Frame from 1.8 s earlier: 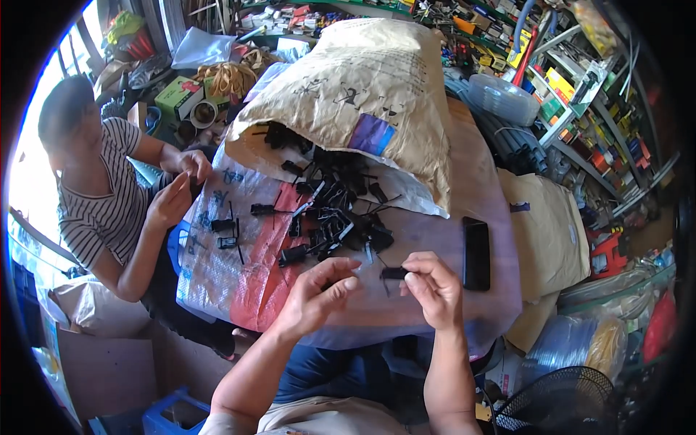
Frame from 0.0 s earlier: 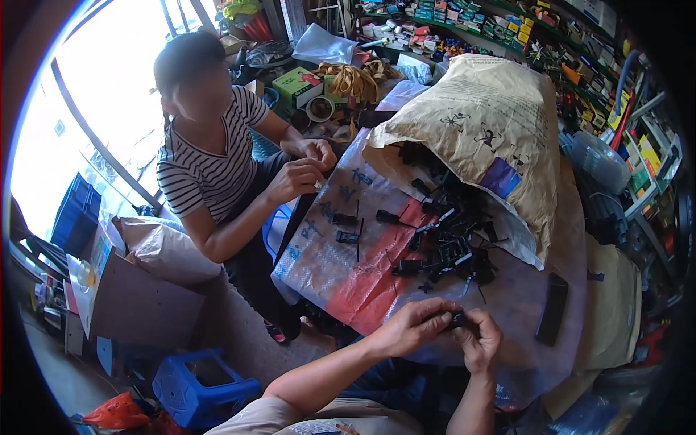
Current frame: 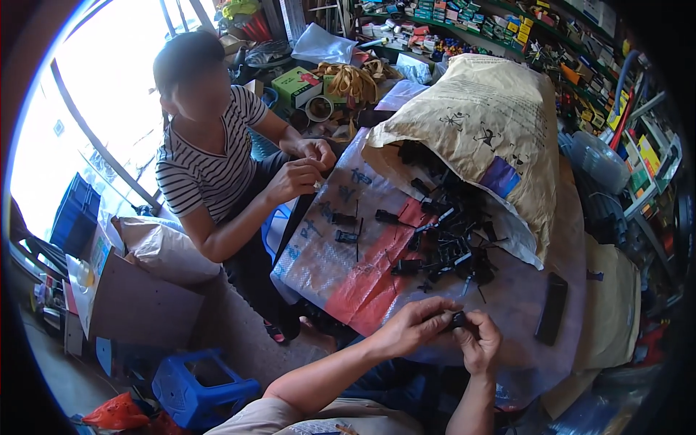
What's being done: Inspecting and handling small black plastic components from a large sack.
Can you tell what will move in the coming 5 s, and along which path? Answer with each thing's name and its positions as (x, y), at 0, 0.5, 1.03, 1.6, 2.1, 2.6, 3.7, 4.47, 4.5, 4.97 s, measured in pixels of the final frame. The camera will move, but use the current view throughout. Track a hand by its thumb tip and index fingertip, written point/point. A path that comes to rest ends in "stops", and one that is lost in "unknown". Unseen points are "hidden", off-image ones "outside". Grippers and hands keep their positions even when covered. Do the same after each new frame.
black plastic component: (458, 320) (467, 331) (467, 337) (416, 311) hidden hidden hidden hidden hidden hidden
black plastic component: hidden hidden hidden (477, 278) (512, 292) (466, 314) (459, 310) hidden hidden hidden
black plastic component with sprue: hidden hidden hidden hidden (494, 291) hidden (511, 290) (523, 289) stops
left hand: (451, 317)/(462, 310) (463, 345)/(473, 319) (464, 345)/(465, 329) (427, 287)/(427, 288) (450, 302)/(453, 302) (465, 330)/(467, 306) (458, 314)/(458, 304) (466, 319)/(463, 312) stops
right hand: (457, 327)/(463, 321) (471, 339)/(470, 338) (468, 341)/(465, 337) (485, 287)/(487, 272) (525, 286)/(518, 285) (485, 297)/(481, 304) (506, 304)/(518, 289) (478, 312)/(474, 310) (478, 313)/(474, 309) (482, 312)/(480, 308)

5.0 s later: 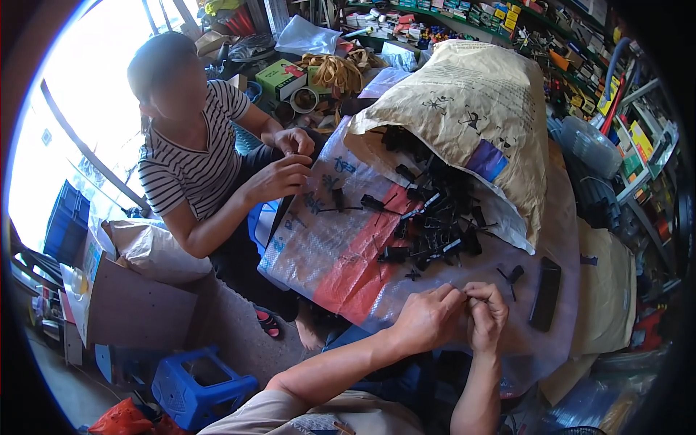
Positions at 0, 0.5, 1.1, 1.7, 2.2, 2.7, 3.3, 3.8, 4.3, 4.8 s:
black plastic component: hidden (460, 297) (446, 304) (412, 285) (425, 314) hidden hidden hidden hidden hidden
black plastic component: hidden hidden hidden (465, 242) (478, 287) (461, 290) (460, 295) (464, 297) (465, 304) (452, 296)
left hand: (458, 308)/(458, 301) (449, 300)/(454, 291) (446, 316)/(451, 292) (422, 262)/(434, 260) (457, 289)/(456, 271) (463, 300)/(463, 284) (464, 301)/(463, 291) (457, 302)/(460, 299) (462, 306)/(462, 305) (456, 309)/(456, 293)
right hand: (474, 299)/(471, 295) (464, 306)/(464, 293) (456, 312)/(452, 308) (462, 248)/(470, 229) (496, 283)/(490, 276) (476, 297)/(473, 284) (472, 297)/(470, 285) (469, 299)/(466, 292) (472, 305)/(471, 303) (462, 303)/(461, 301)

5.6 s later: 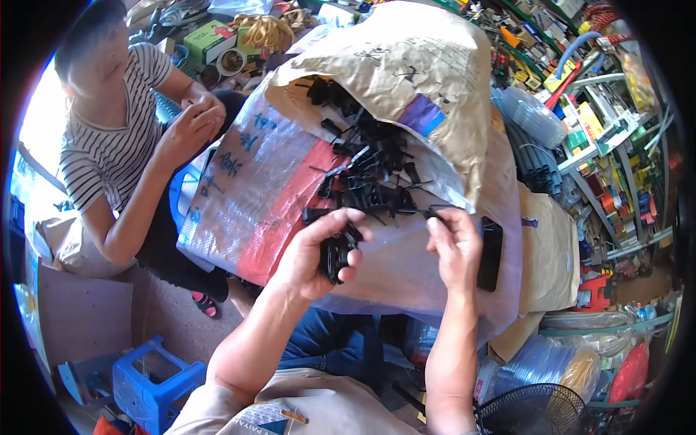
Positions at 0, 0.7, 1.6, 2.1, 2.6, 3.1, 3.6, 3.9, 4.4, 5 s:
black plastic component: (434, 215) (435, 252) (404, 243) (396, 248) (398, 252) (388, 271) (376, 232) (381, 236) (393, 234) hidden
black plastic component: hidden hidden hidden hidden hidden hidden hidden (443, 197) (431, 235) (419, 244)
left hand: (336, 216)/(357, 221) (261, 286)/(265, 289) (404, 252)/(400, 237) (390, 253)/(391, 248) (392, 258)/(394, 246) (389, 282)/(390, 258) (376, 218)/(389, 215) (397, 215)/(396, 218) (422, 247)/(417, 223) (413, 248)/(414, 243)
right hand: (433, 222)/(436, 216) (451, 254)/(449, 239) (422, 245)/(414, 234) (400, 256)/(398, 244) (406, 258)/(404, 250) (401, 280)/(399, 278) (414, 218)/(424, 197) (446, 209)/(451, 197) (446, 237)/(442, 232) (424, 250)/(422, 243)

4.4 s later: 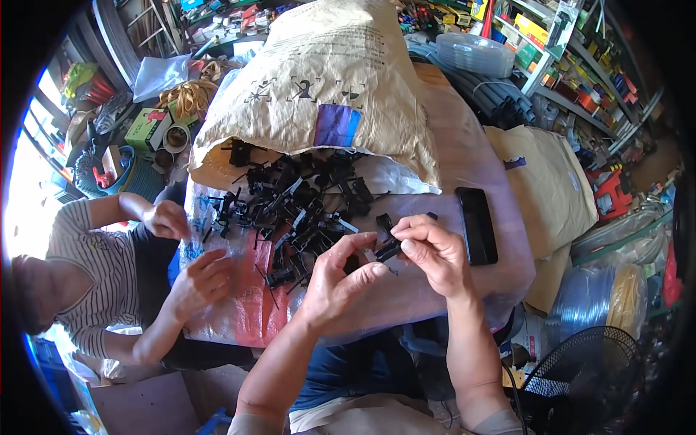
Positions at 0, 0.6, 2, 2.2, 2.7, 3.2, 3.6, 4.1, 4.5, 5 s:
black plastic component: (388, 249) (381, 263) (378, 286) (383, 288) (367, 298) (355, 295) hidden hidden hidden hidden
black plastic component: (384, 223) (384, 223) (384, 223) (384, 223) (384, 223) (389, 225) (388, 235) (390, 272) (382, 282) (373, 286)
left hand: (383, 266)/(373, 239) (376, 269)/(374, 265) (370, 288)/(374, 268) (381, 306)/(380, 277) (375, 305)/(372, 285) (357, 267)/(361, 266) (378, 266)/(374, 244) (381, 281)/(385, 272) (385, 286)/(383, 275) (372, 292)/(372, 280)
right hand: (405, 244)/(399, 241) (389, 266)/(384, 259) (390, 288)/(388, 279) (388, 292)/(391, 287) (384, 303)/(385, 296) (412, 240)/(414, 234) (408, 255)/(409, 253) (399, 272)/(398, 258) (396, 281)/(396, 273) (387, 284)/(388, 269)

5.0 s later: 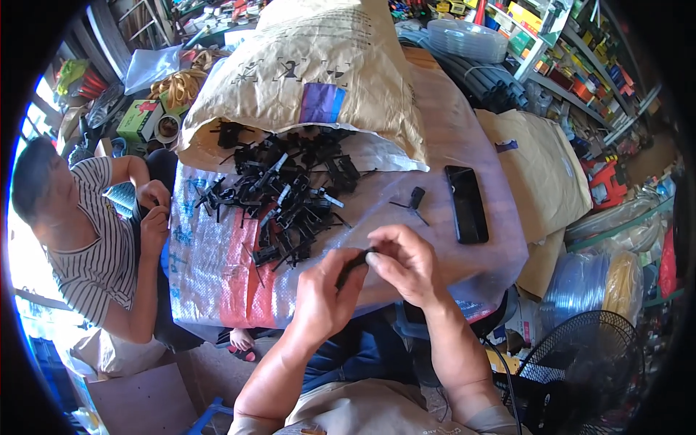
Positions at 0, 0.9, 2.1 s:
black plastic component: (358, 261) (356, 283) (346, 226)
left hand: (358, 268)/(357, 256) (366, 294)/(362, 267) (345, 240)/(342, 225)
right hand: (373, 259)/(374, 244) (375, 287)/(376, 283) (364, 242)/(372, 232)

